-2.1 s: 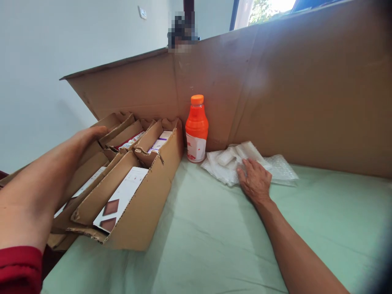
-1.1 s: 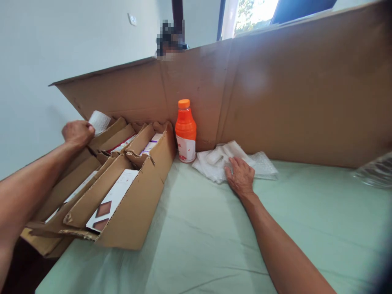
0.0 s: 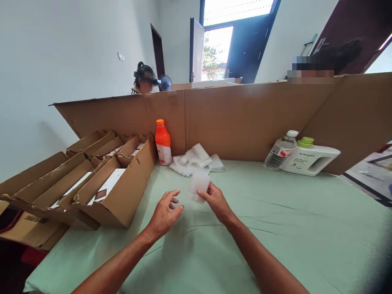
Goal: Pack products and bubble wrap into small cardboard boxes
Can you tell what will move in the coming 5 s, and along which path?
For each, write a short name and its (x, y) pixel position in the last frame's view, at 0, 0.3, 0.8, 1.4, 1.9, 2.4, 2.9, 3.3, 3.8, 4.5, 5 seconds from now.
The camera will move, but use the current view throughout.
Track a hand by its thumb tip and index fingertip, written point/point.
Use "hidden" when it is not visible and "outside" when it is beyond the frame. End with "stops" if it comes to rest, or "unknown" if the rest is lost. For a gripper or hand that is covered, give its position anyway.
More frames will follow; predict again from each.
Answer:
cardboard box with white product carton: (111, 192) (111, 192) (111, 192) (111, 192) (116, 188) (167, 221) (172, 213) (196, 189) (201, 193) (206, 195) (209, 195)
folded bubble wrap piece: (199, 184) (217, 159) (210, 158) stops
long bubble wrap strip: (200, 153) (200, 153) (200, 153) (200, 153) (200, 153) (200, 153) (200, 153) (200, 153) (200, 153) (200, 153) (204, 143)
left hand: (180, 206)/(182, 195) (179, 211)/(184, 204) (177, 211)/(184, 207) (161, 202)/(165, 191) (116, 196)/(125, 185) (108, 244)/(104, 217) (147, 235)/(144, 220) (173, 206)/(169, 192) (170, 209)/(170, 200) (171, 210)/(171, 197) (171, 211)/(170, 196)
right hand: (198, 189)/(196, 183) (215, 159)/(219, 154) (212, 160)/(212, 155) (217, 194)/(219, 185) (214, 209)/(213, 198) (211, 232)/(210, 219) (200, 242)/(197, 224) (211, 208)/(214, 198) (216, 212)/(217, 209) (212, 160)/(211, 160) (209, 145)/(209, 145)

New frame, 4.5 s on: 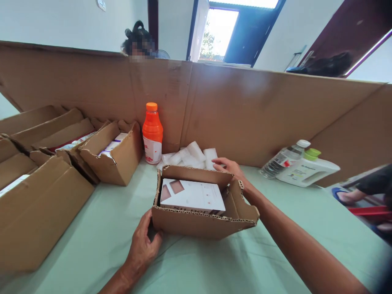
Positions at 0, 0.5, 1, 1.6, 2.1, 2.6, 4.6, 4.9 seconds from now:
cardboard box with white product carton: (201, 206) (204, 205) (193, 205) (198, 206) (205, 207) (187, 279) (176, 264) (176, 273)
long bubble wrap strip: (195, 152) (205, 141) (263, 229) (259, 211) hidden hidden (245, 221) (254, 233)
left hand: (157, 230)/(158, 210) (157, 230)/(158, 208) (158, 229)/(157, 209) (157, 232)/(158, 209) (158, 235)/(160, 212) (138, 290)/(133, 255) outside/(127, 273) outside/(129, 266)
right hand: (214, 164)/(211, 163) (212, 145)/(212, 144) (270, 236)/(267, 235) (268, 213)/(266, 208) unknown

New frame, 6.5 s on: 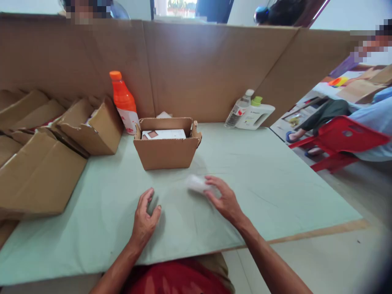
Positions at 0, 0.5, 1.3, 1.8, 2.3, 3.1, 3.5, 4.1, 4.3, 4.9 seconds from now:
long bubble wrap strip: (198, 184) (181, 217) (171, 222) (163, 217) (168, 231) (165, 230) (172, 209) (174, 206) (174, 207) (174, 214)
left hand: (158, 204)/(154, 190) (166, 213)/(166, 196) (169, 211)/(166, 198) (156, 230)/(156, 216) (160, 249)/(161, 242) (145, 251)/(154, 244) (155, 221)/(157, 218) (163, 227)/(163, 218) (155, 223)/(152, 207) (154, 237)/(161, 233)
right hand: (207, 191)/(205, 182) (189, 234)/(186, 202) (182, 234)/(175, 227) (191, 205)/(187, 196) (186, 180)/(182, 179) (178, 206)/(172, 202) (193, 222)/(187, 217) (175, 255)/(169, 237) (175, 247)/(169, 237) (179, 239)/(173, 237)

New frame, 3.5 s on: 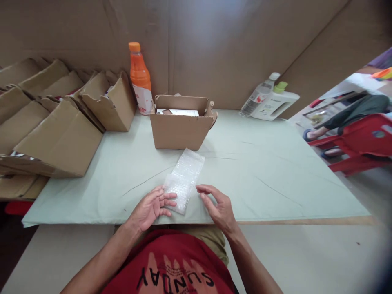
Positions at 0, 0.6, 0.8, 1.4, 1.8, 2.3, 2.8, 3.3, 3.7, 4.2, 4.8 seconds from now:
long bubble wrap strip: (183, 180) (184, 179) (184, 180) (184, 185) (185, 182) (183, 186) (183, 184) (181, 186) (180, 184) (178, 188) (184, 193)
left hand: (166, 190)/(167, 189) (173, 194)/(172, 190) (166, 191)/(162, 181) (164, 203)/(171, 201) (168, 197)/(172, 190) (166, 200)/(174, 189) (171, 200)/(176, 186) (173, 190)/(176, 180) (169, 191)/(166, 180) (175, 195)/(178, 183) (178, 202)/(184, 192)
right hand: (201, 194)/(196, 189) (181, 220)/(177, 205) (181, 215)/(177, 206) (186, 208)/(181, 206) (186, 213)/(181, 204) (190, 202)/(185, 195) (187, 201)/(183, 192) (186, 201)/(183, 190) (186, 191)/(184, 183) (183, 200)/(185, 180) (184, 195)/(180, 186)

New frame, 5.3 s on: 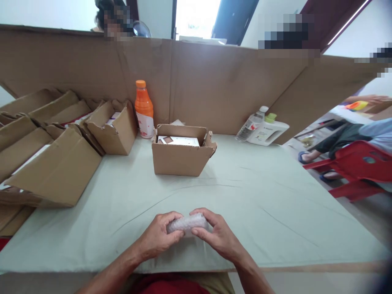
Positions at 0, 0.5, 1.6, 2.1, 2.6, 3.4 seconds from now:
cardboard box with white product carton: (182, 151) (182, 151) (182, 151) (182, 151) (182, 151) (191, 174)
long bubble wrap strip: (187, 223) (223, 135) (203, 139) (202, 142) (202, 142) (215, 168)
left hand: (180, 234)/(185, 227) (176, 193)/(176, 190) (174, 195)/(177, 191) (174, 195)/(177, 192) (164, 186)/(165, 181) (164, 184)/(160, 171)
right hand: (192, 227)/(191, 219) (228, 135)/(229, 135) (208, 136)/(209, 136) (203, 139)/(203, 139) (219, 139)/(215, 139) (209, 194)/(210, 187)

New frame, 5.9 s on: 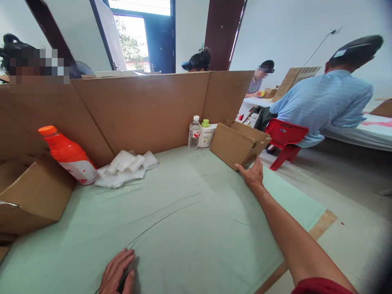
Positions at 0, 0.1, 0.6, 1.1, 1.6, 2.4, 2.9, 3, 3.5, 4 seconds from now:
cardboard box with white product carton: (238, 145) (225, 149) stops
cardboard box with purple-and-white cartons: (34, 194) (34, 194) (34, 194) (34, 194) (29, 186) (27, 189) (25, 190) (27, 190) (1, 240) outside
right hand: (236, 165)/(255, 155) (235, 171)/(247, 164) (224, 187)/(225, 183) (158, 231)/(156, 217) (151, 240)/(146, 226) (146, 249)/(142, 230) (147, 248)/(142, 231) (147, 249)/(142, 232) (148, 245)/(145, 232) (139, 237)/(138, 228)

